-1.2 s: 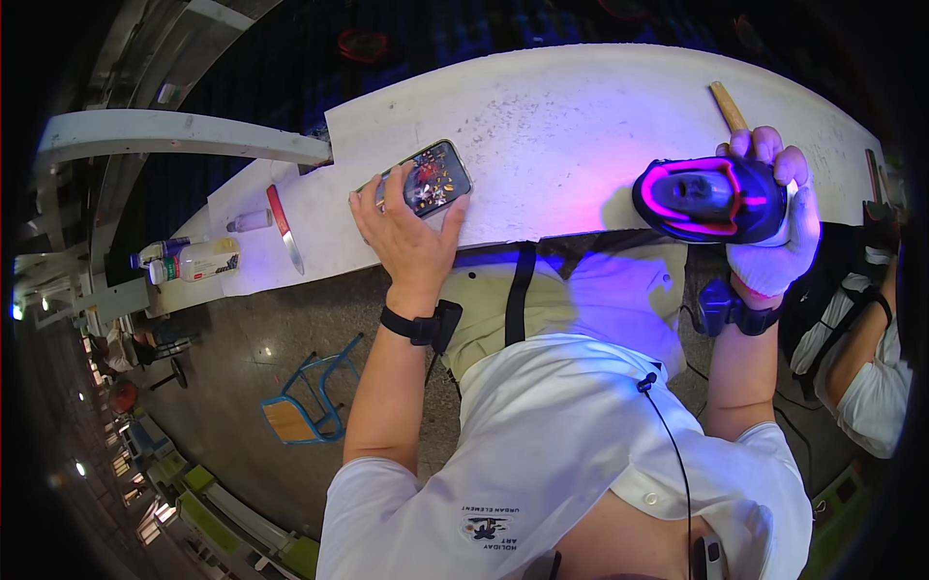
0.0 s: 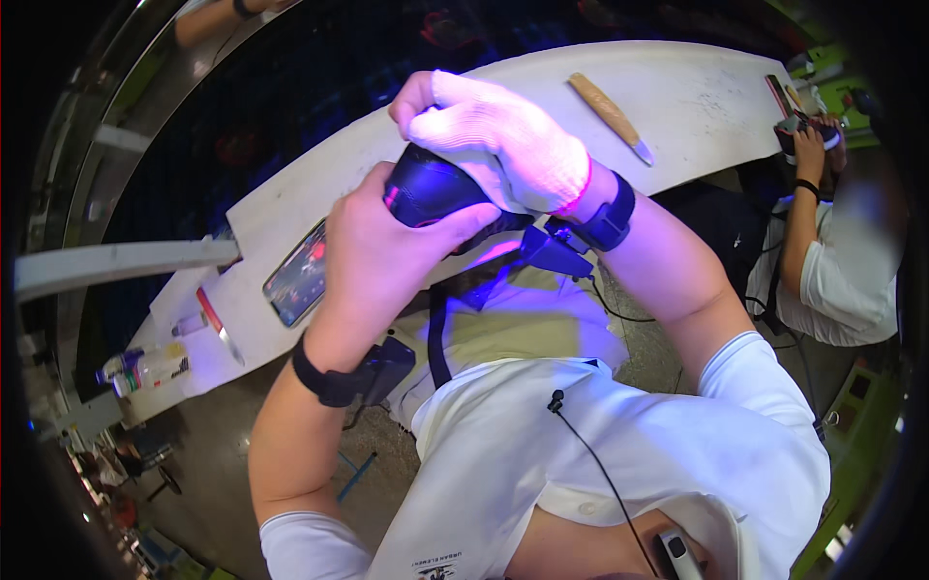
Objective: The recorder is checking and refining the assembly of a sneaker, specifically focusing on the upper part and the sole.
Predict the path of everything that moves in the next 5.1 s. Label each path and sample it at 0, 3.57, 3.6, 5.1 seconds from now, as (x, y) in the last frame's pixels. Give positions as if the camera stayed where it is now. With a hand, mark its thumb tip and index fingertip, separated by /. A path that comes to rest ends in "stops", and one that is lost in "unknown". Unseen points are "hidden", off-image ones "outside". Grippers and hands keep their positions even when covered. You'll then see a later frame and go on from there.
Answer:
white and black shoe sole: hidden (657, 218) (657, 218) (635, 230)
left hand: (468, 213)/(430, 184) (329, 311)/(281, 295) (329, 310)/(280, 295) (328, 310)/(281, 302)
right hand: (425, 130)/(408, 137) (782, 217)/(749, 192) (778, 217)/(746, 193) (735, 226)/(711, 213)

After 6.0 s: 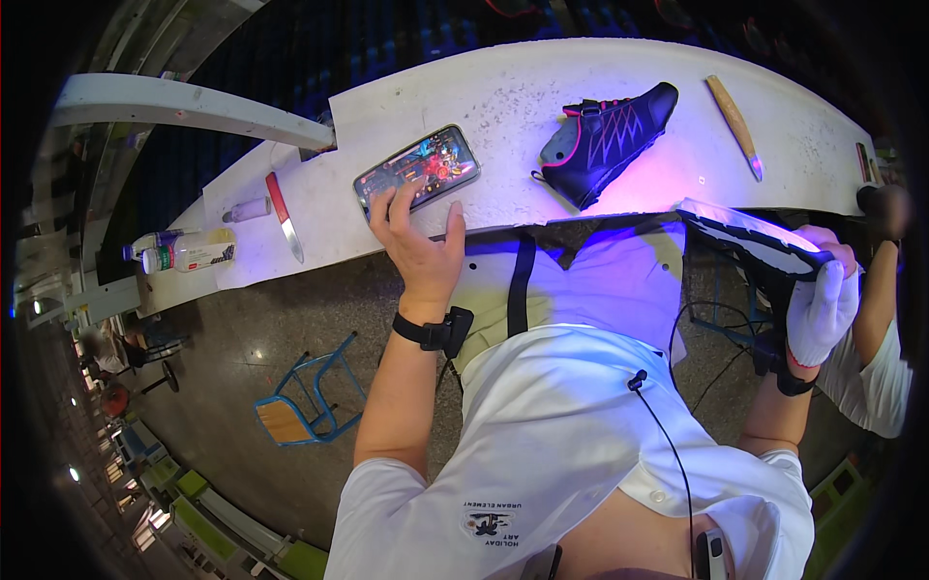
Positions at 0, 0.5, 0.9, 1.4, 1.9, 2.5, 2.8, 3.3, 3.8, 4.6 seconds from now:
black sneaker upper with pink laces: (607, 145) (607, 145) (607, 145) (607, 145) (607, 145) (607, 145) (608, 128) (669, 171) (657, 192) (621, 203)
white and black shoe sole: (755, 236) (755, 236) (755, 236) (756, 240) (755, 238) (746, 205) (727, 193) (740, 222) (676, 241) (649, 264)
left hand: (454, 208)/(409, 186) (456, 213)/(426, 189) (458, 205)/(418, 179) (469, 195)/(433, 152) (468, 193)/(427, 153) (547, 166)/(517, 114) (675, 125)/(638, 110) (686, 210)/(679, 164) (678, 264)/(655, 222) (643, 257)/(642, 222)
right hand: (832, 267)/(814, 251) (830, 265)/(813, 250) (831, 264)/(812, 248) (833, 271)/(816, 255) (833, 271)/(814, 255) (831, 235)/(816, 211) (794, 201)/(773, 185) (805, 246)/(771, 212) (705, 243)/(711, 222) (621, 283)/(674, 249)

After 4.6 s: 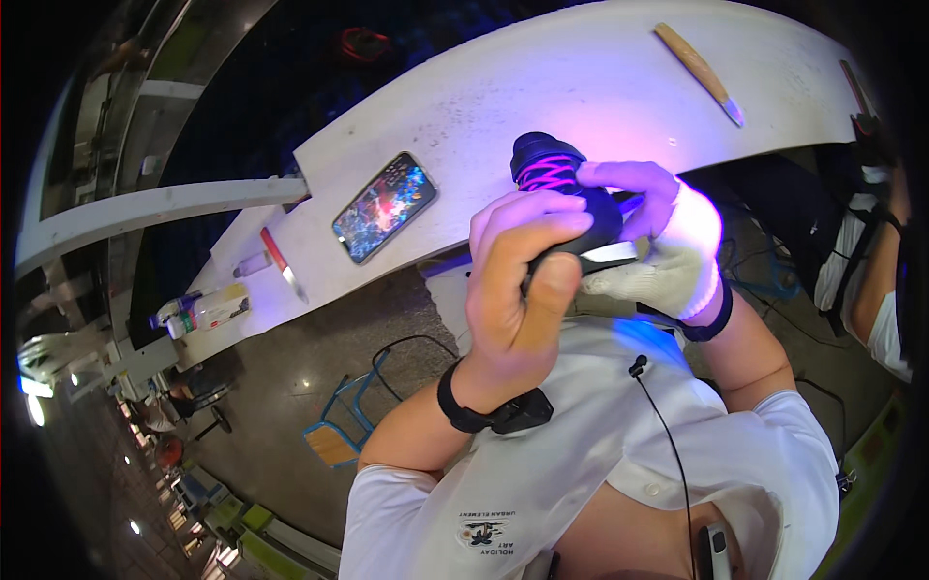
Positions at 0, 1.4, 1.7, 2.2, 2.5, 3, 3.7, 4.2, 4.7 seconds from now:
black sneaker upper with pink laces: (566, 196) (630, 184) (628, 198) (634, 184) (663, 174) (579, 159) (526, 120) (660, 173) (626, 156)
white and black shoe sole: (598, 258) (630, 231) (647, 251) (662, 236) (698, 216) (641, 154) (574, 98) (702, 145) (628, 257)
left hand: (576, 258)/(575, 218) (608, 263)/(610, 171) (621, 269)/(602, 228) (655, 247)/(619, 226) (675, 240)/(648, 201) (612, 218)/(570, 95) (566, 143)/(516, 126) (642, 215)/(636, 110) (544, 318)/(478, 184)
right hand: (581, 279)/(631, 233) (626, 261)/(663, 182) (645, 307)/(662, 204) (654, 278)/(669, 190) (715, 222)/(723, 173) (663, 130)/(608, 73) (515, 45)/(501, 52) (751, 116)/(633, 54) (644, 174)/(677, 91)

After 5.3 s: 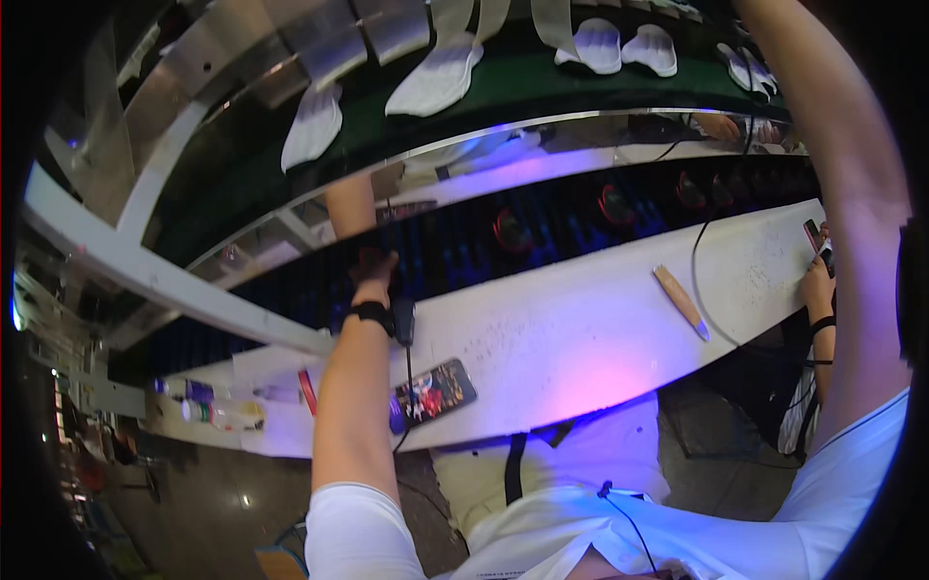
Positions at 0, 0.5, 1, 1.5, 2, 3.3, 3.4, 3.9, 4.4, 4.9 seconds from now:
black sneaker upper with pink laces: (373, 264) (473, 280) (570, 342) (565, 366) stops
white and black shoe sole: hidden hidden hidden (742, 352) (717, 367) (709, 381) stops
left hand: (395, 254)/(369, 255) (468, 271)/(481, 272) (566, 378)/(553, 340) (456, 420)/(423, 402) (439, 425)/(412, 404) (454, 412)/(418, 389) (443, 414)/(404, 397) (427, 426)/(388, 412) (469, 407)/(433, 386) (468, 406)/(435, 385)
right hand: (711, 203)/(709, 152) (327, 168)/(340, 159) (468, 71)/(477, 63) (827, 330)/(805, 308) (802, 356)/(784, 345) (794, 364)/(774, 359) (795, 367)/(775, 361) (789, 369)/(773, 360) (792, 372)/(774, 365) (794, 375)/(775, 367)

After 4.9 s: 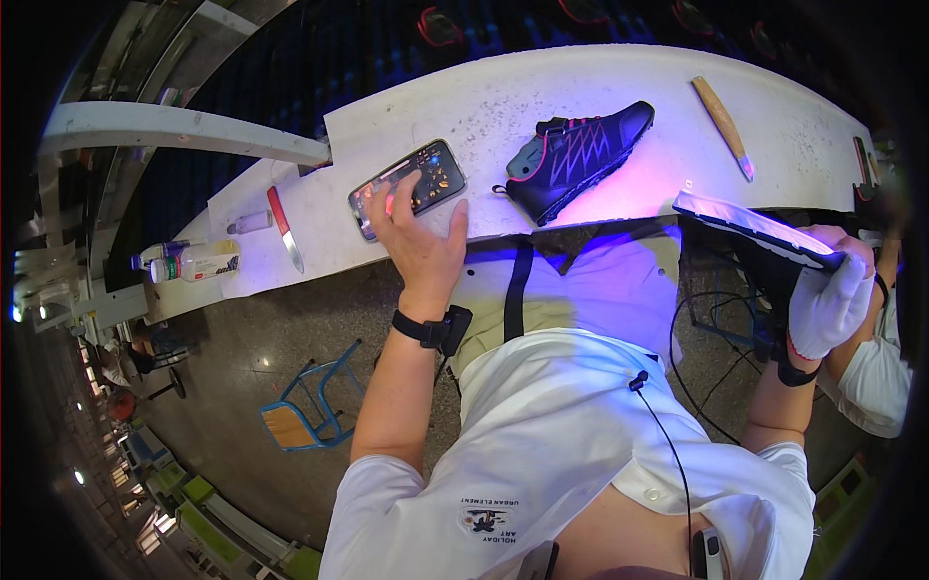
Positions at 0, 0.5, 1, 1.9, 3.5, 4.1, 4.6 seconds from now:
black sneaker upper with pink laces: (578, 161) (578, 161) (578, 161) (578, 161) (600, 215) (613, 207) (613, 206)
white and black shoe sole: (756, 231) (749, 221) (750, 222) (749, 218) (632, 267) (638, 260) (639, 252)
left hand: (456, 207)/(413, 176) (449, 224)/(410, 201) (453, 215)/(417, 185) (452, 225)/(421, 198) (620, 295)/(578, 260) (460, 205)/(411, 179) (451, 211)/(418, 188)
right hand: (855, 264)/(835, 242) (851, 250)/(828, 232) (851, 250)/(830, 231) (851, 247)/(832, 227) (644, 277)/(665, 256) (666, 270)/(687, 246) (669, 261)/(687, 237)

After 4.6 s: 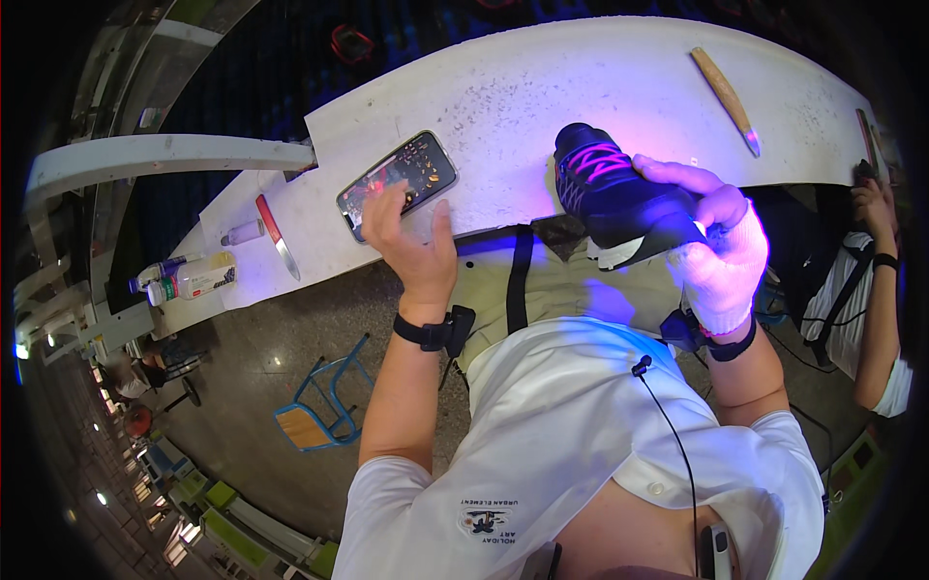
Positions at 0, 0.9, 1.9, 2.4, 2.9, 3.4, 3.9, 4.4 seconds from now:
black sneaker upper with pink laces: (615, 191) (536, 201) (549, 213) (642, 204) (634, 205) (665, 174) (602, 144) (537, 131)
white and black shoe sole: (646, 244) (551, 259) (568, 272) (666, 264) (671, 267) (686, 201) (663, 132) (612, 109)
left hand: (444, 205)/(407, 185) (484, 232)/(525, 208) (546, 306)/(522, 202) (639, 272)/(618, 232) (653, 279)/(624, 243) (663, 215)/(663, 147) (627, 216)/(577, 121) (598, 155)/(553, 113)
right hand: (679, 254)/(697, 225) (564, 266)/(598, 225) (566, 258)/(605, 208) (647, 316)/(678, 220) (651, 307)/(677, 240) (723, 190)/(717, 172) (636, 153)/(617, 100) (583, 65)/(569, 69)

